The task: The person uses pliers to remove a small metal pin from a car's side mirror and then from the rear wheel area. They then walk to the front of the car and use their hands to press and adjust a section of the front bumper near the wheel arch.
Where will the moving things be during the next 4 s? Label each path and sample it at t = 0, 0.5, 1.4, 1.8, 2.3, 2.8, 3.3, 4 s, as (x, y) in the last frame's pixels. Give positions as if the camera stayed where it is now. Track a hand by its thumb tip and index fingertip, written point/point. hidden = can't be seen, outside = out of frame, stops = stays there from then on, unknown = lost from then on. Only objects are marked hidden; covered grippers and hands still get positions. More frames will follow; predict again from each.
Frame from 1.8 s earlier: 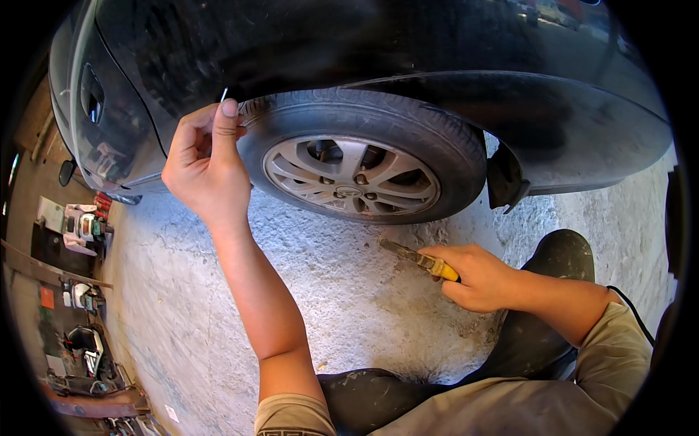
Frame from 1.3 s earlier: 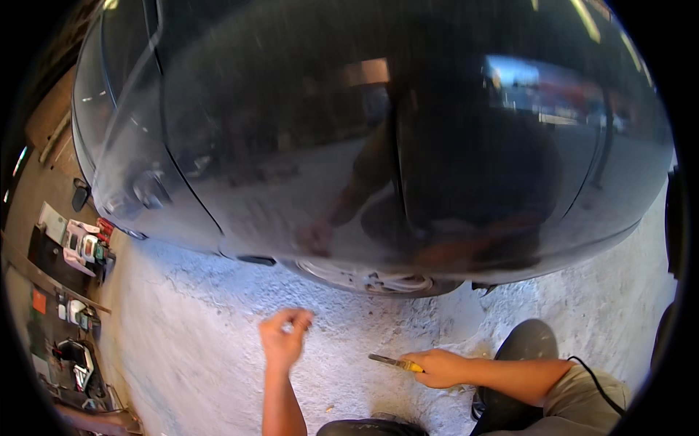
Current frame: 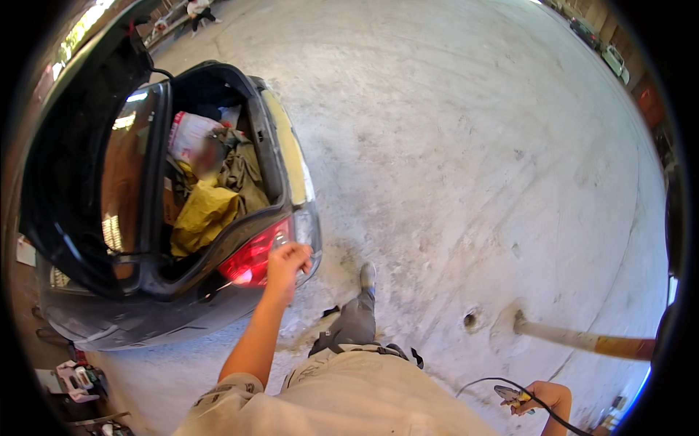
yellow-handled pliers: (512, 397) (475, 166) (384, 22) (305, 33) (213, 56) (205, 110) (207, 114) (209, 120)
small bent metal pin: hidden hidden hidden hidden hidden (188, 90) (187, 121) (168, 116)
left hand: (306, 246)/(309, 250) (331, 53)/(333, 57) (268, 33)/(269, 36) (223, 46)/(225, 48) (201, 63)/(202, 63) (186, 92)/(188, 92) (187, 119)/(189, 120) (170, 114)/(169, 116)
right hand: (514, 410)/(508, 407) (512, 281)/(512, 285) (382, 27)/(383, 27) (308, 33)/(309, 32) (219, 54)/(217, 54) (203, 107)/(202, 111) (210, 128)/(212, 130) (170, 116)/(168, 115)

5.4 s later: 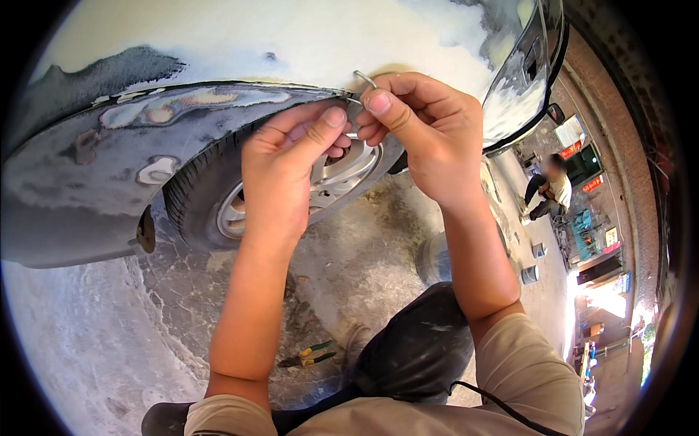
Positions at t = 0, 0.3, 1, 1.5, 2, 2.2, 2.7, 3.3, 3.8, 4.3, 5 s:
small bent metal pin: (366, 87) (371, 80) (363, 78) (357, 77) (353, 75) (350, 75) (332, 78) (296, 84) (285, 83) (289, 81) (320, 75)
left hand: (337, 113)/(337, 105) (339, 115)/(337, 98) (348, 128)/(338, 96) (349, 131)/(343, 97) (344, 132)/(339, 96) (344, 132)/(338, 96) (326, 129)/(327, 97) (278, 138)/(287, 106) (276, 129)/(281, 108) (282, 120)/(286, 106) (314, 113)/(312, 98)
right hand: (371, 95)/(363, 95) (378, 87)/(367, 85) (373, 85)/(363, 83) (373, 79)/(373, 76) (370, 77)/(368, 76) (367, 78)/(366, 76) (349, 85)/(351, 78) (310, 93)/(313, 87) (298, 94)/(306, 90) (301, 96)/(310, 90) (330, 87)/(338, 82)

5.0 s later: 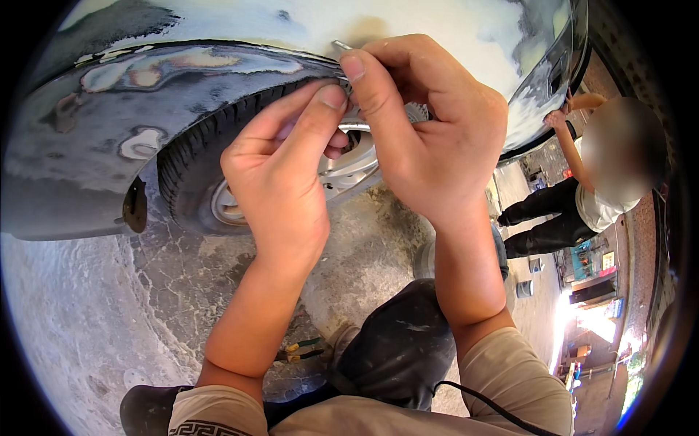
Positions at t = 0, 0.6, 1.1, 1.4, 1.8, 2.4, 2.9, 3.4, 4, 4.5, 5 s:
small bent metal pin: (342, 53) (387, 57) (364, 55) (340, 56) (336, 54) (370, 54) (384, 55) (392, 54) (391, 57) (390, 62) (405, 65)
left hand: (330, 95)/(329, 79) (374, 99)/(366, 80) (353, 96)/(350, 78) (334, 94)/(334, 80) (329, 93)/(331, 80) (356, 94)/(351, 78) (368, 92)/(364, 78) unknown
right hand: (352, 68)/(361, 63) (395, 64)/(399, 61) (371, 72)/(379, 65) (352, 73)/(358, 68) (347, 73)/(353, 69) (375, 65)/(382, 60) (388, 62)/(393, 63) (396, 61)/(402, 62) (397, 66)/(401, 68) (399, 69)/(408, 74) (413, 72)/(420, 77)

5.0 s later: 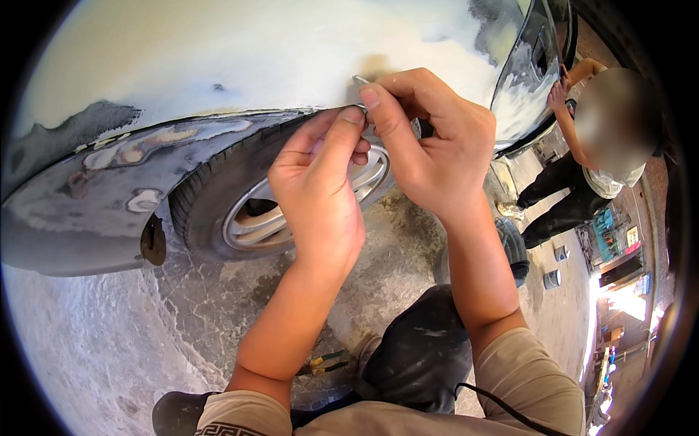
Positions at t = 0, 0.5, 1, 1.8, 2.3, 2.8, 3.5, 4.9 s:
small bent metal pin: (362, 87) (383, 90) (402, 91) (425, 96) (434, 101) (448, 102) (457, 106) (462, 113)
left hand: (350, 114)/(352, 106) (369, 114)/(370, 106) (390, 113)/(389, 106) (416, 114)/(413, 106) (430, 116)/(427, 111) (439, 117)/(436, 111) (447, 119)/(446, 114) (449, 125)/(450, 122)
right hand: (368, 94)/(377, 97) (391, 95)/(398, 99) (413, 96)/(420, 101) (438, 99)/(444, 105) unknown

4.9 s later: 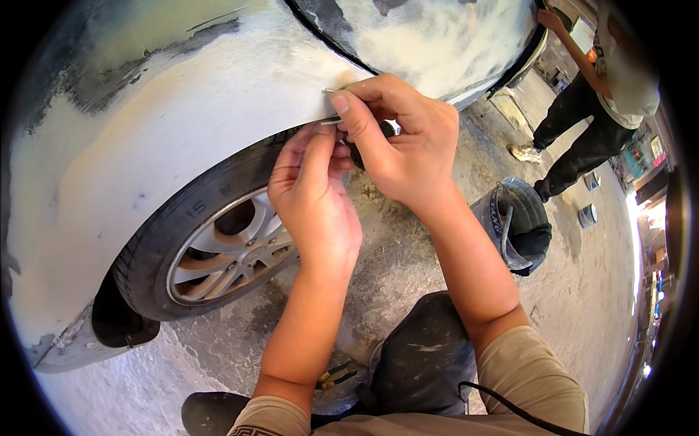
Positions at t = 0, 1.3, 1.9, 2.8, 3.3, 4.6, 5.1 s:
small bent metal pin: (330, 101) (330, 135) (252, 132) (249, 123) (260, 117) (328, 98) (344, 96)
left hand: (320, 129)/(324, 121) (310, 165)/(321, 159) (245, 163)/(269, 142) (252, 149)/(272, 148) (260, 145)/(283, 143) (324, 116)/(339, 123) (341, 112)/(352, 121)
right hand: (340, 101)/(349, 102) (338, 135)/(345, 140) (256, 152)/(261, 146) (253, 134)/(266, 133) (266, 124)/(276, 127) (335, 100)/(339, 106) (351, 99)/(354, 105)

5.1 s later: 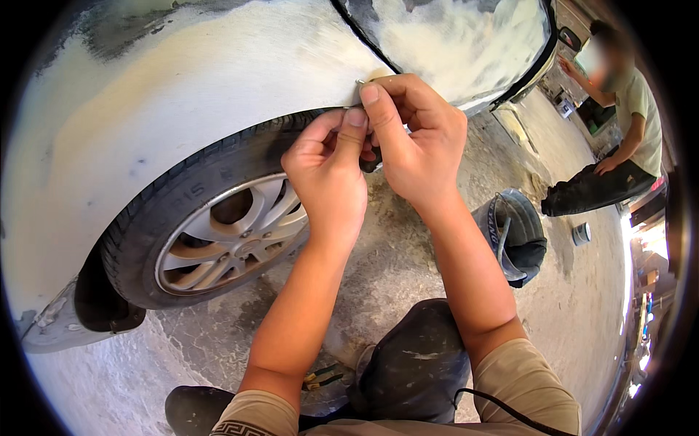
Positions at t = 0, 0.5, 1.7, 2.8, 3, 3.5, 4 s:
small bent metal pin: (359, 89) (372, 92) (400, 103) (412, 120) (414, 124) (424, 172) (357, 283)
left hand: (355, 105)/(364, 115) (369, 106)/(376, 116) (393, 115)/(399, 124) (404, 128)/(407, 135) (405, 132)/(407, 138) (403, 189)/(397, 189) (345, 135)/(314, 42)
right hand: (368, 92)/(369, 98) (379, 92)/(380, 101) (407, 102)/(404, 110) (419, 117)/(413, 126) (421, 120)/(414, 131) (427, 177)/(423, 189) (358, 283)/(359, 289)

